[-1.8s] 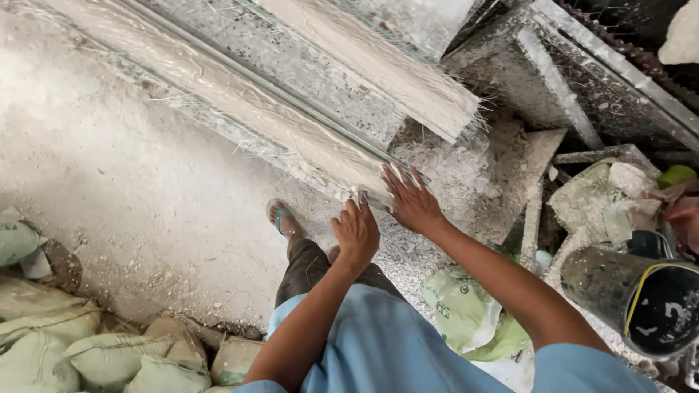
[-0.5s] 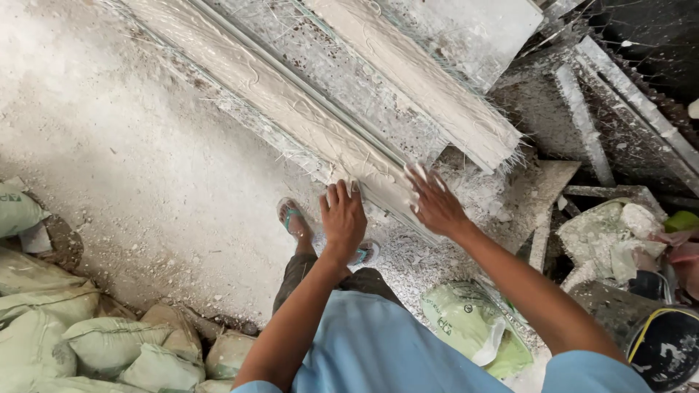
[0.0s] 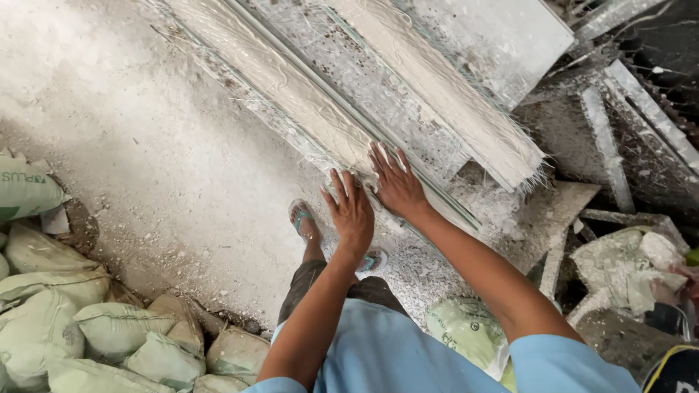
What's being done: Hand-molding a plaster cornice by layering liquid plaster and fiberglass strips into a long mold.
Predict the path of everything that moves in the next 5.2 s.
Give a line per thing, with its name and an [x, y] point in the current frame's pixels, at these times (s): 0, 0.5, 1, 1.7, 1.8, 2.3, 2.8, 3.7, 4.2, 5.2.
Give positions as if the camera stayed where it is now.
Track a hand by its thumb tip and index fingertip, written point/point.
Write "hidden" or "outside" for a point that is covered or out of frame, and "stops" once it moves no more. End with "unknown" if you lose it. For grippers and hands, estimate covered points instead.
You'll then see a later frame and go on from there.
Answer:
left hand: [362, 197]/[353, 177] [327, 155]/[320, 136] [258, 87]/[248, 65] outside outside outside outside outside outside outside
right hand: [380, 181]/[372, 151] [334, 135]/[332, 100] [258, 65]/[253, 23] outside outside outside outside outside outside outside

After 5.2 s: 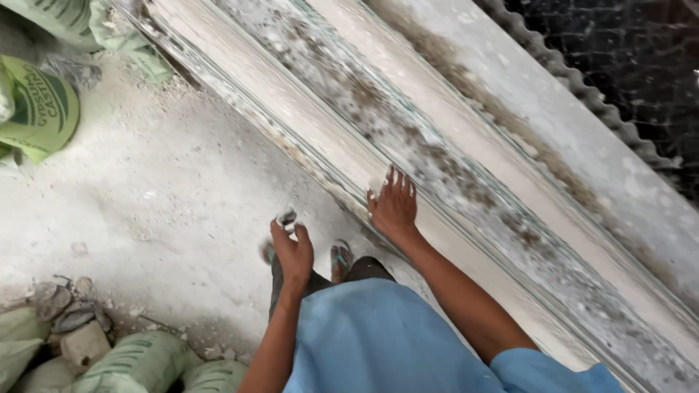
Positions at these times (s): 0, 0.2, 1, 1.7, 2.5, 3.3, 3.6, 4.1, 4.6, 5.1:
left hand: [295, 223]/[284, 214] [350, 292]/[342, 277] outside outside outside outside [292, 349]/[274, 331] [142, 138]/[129, 120] [50, 8]/outside outside
right hand: [370, 190]/[394, 165] [431, 251]/[454, 226] outside outside outside [433, 308]/[435, 279] [349, 222]/[346, 191] [180, 41]/[172, 5] outside outside

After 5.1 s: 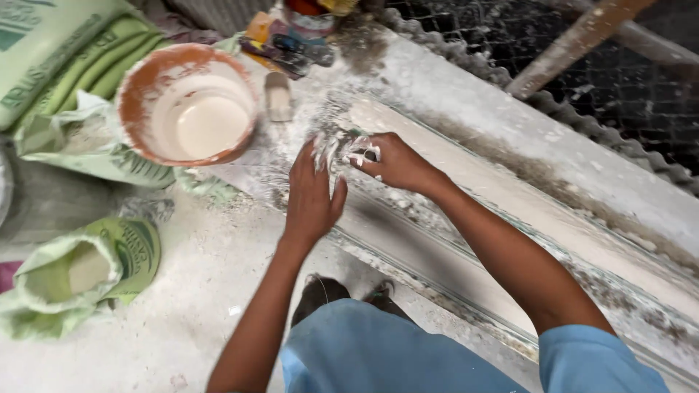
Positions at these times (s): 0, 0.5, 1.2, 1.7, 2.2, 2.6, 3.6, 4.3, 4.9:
left hand: [340, 178]/[327, 148] [358, 89]/[361, 80] [340, 78]/[345, 76] [328, 70]/[334, 70] [361, 76]/[377, 89] [455, 152]/[474, 162] [661, 288]/[677, 294] outside outside
right hand: [351, 162]/[350, 154] [405, 108]/[408, 102] [478, 169]/[479, 168] [353, 96]/[367, 84] [430, 150]/[455, 142] [479, 199]/[509, 191] [682, 387]/outside outside outside

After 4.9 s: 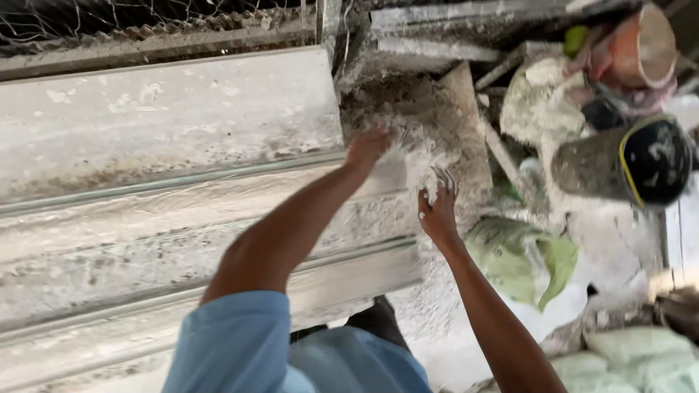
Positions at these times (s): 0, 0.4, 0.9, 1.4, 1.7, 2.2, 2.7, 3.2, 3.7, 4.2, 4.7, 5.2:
left hand: [391, 139]/[390, 132] [393, 170]/[391, 142] [376, 146]/[371, 144] [353, 146]/[347, 147] [348, 160]/[345, 155] [360, 160]/[342, 146] [352, 171]/[351, 163] [340, 178]/[331, 176] [170, 232]/[163, 227] outside outside outside
right hand: [422, 188]/[433, 169] [400, 121]/[399, 116] [389, 144]/[382, 142] [369, 151]/[358, 132] [366, 148]/[360, 137] [358, 141]/[367, 122] [353, 137]/[362, 112] [354, 150]/[337, 129] [151, 203]/[131, 199] outside outside outside

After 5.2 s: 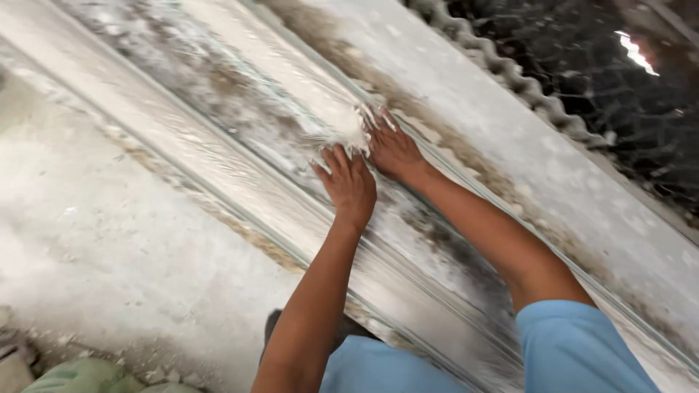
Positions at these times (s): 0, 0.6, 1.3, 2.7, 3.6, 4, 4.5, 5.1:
left hand: [360, 169]/[354, 160] [212, 39]/[205, 35] outside [334, 309]/[319, 291] outside outside outside outside
right hand: [365, 144]/[359, 114] [213, 22]/outside outside [429, 246]/[448, 233] outside/[623, 382] outside outside outside/[588, 373]

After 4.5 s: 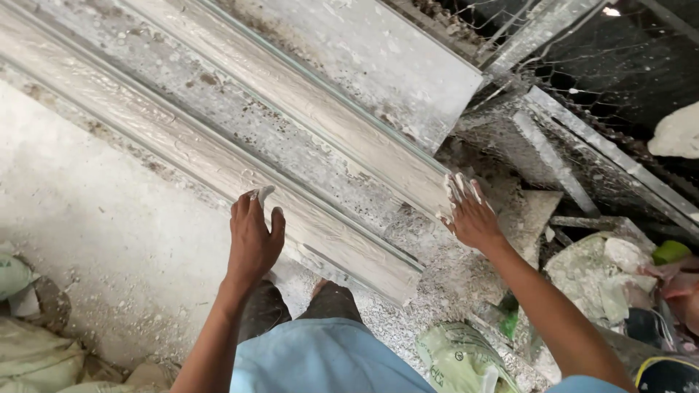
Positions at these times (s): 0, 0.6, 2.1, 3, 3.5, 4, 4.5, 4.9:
left hand: [278, 213]/[267, 189] [101, 158]/[74, 135] outside outside outside outside outside outside
right hand: [441, 215]/[452, 186] [278, 90]/[282, 59] outside outside outside outside outside outside

